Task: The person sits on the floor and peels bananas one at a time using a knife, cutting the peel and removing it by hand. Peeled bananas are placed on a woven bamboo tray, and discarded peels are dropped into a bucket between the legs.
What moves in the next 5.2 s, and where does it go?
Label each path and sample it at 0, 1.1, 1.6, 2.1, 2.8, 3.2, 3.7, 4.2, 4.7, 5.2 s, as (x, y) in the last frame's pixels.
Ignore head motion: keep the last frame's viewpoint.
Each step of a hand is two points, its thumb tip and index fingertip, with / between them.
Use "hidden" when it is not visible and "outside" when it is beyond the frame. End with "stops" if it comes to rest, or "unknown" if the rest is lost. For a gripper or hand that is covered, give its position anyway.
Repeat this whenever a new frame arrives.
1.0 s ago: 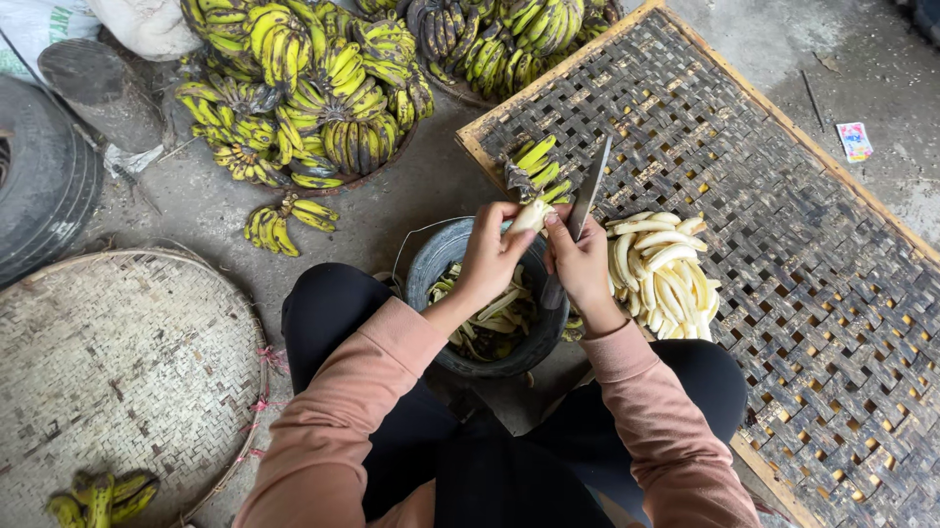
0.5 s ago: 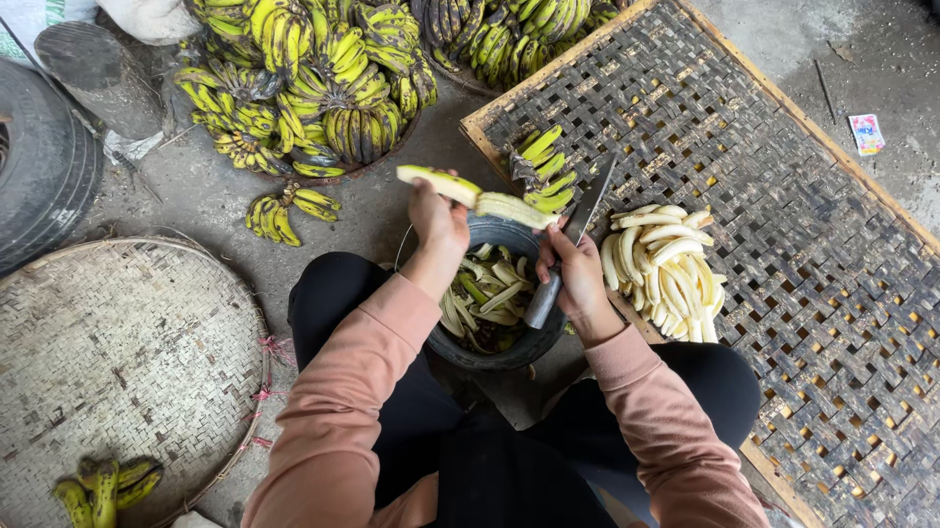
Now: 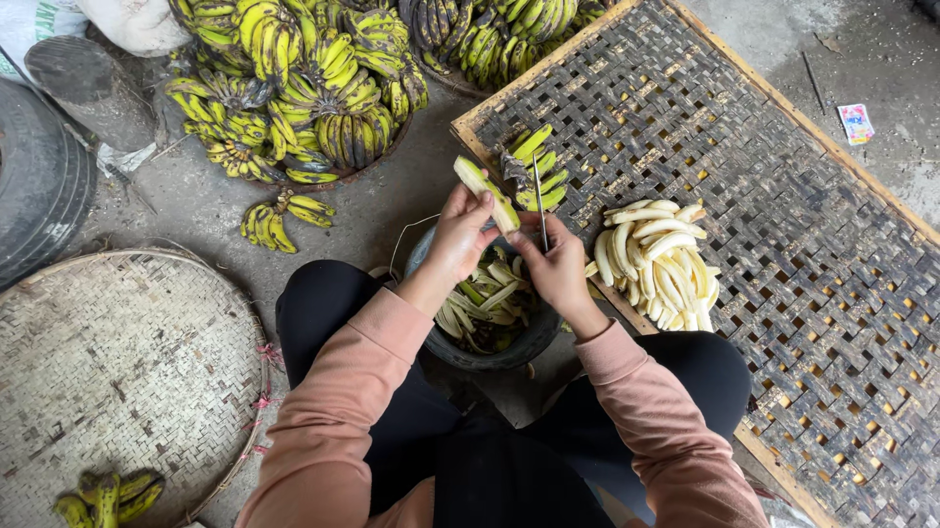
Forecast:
kitchen knife: (542, 217) (507, 223) (490, 242) (494, 224) (644, 215) (722, 210) (694, 202) (616, 182) (527, 217) (533, 237)
pale peeled banana: (486, 194) (472, 196) (474, 196) (490, 207) (538, 220) (570, 207) (611, 191) stops
small green banana: (532, 142) (532, 142) (532, 142) (532, 142) (532, 142) (532, 142) (541, 135) (569, 132) (473, 209) (499, 224)
left hand: (486, 195)/(485, 174) (442, 156)/(462, 147) (445, 154)/(465, 152) (465, 166)/(485, 166) (550, 186)/(554, 189) (629, 174)/(614, 149) (539, 134)/(524, 124) (552, 149)/(555, 116) (482, 225)/(496, 197) (497, 233)/(501, 202)
right hand: (510, 236)/(518, 217) (524, 249)/(517, 204) (507, 262)/(496, 215) (510, 245)/(504, 202) (559, 228)/(577, 179) (716, 237)/(777, 197) (691, 237)/(751, 195) (619, 208)/(652, 161) (538, 245)/(535, 206) (546, 221)/(520, 242)

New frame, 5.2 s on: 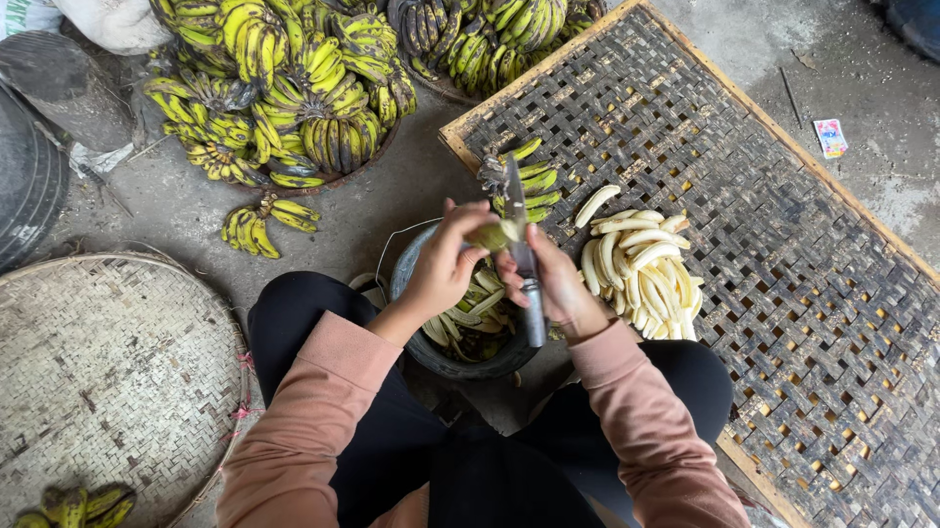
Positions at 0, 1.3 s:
kitchen knife: (521, 246) (575, 208)
small green banana: (488, 235) (520, 224)
left hand: (486, 242)/(490, 211) (535, 236)/(517, 214)
right hand: (534, 231)/(508, 251) (538, 218)/(535, 209)

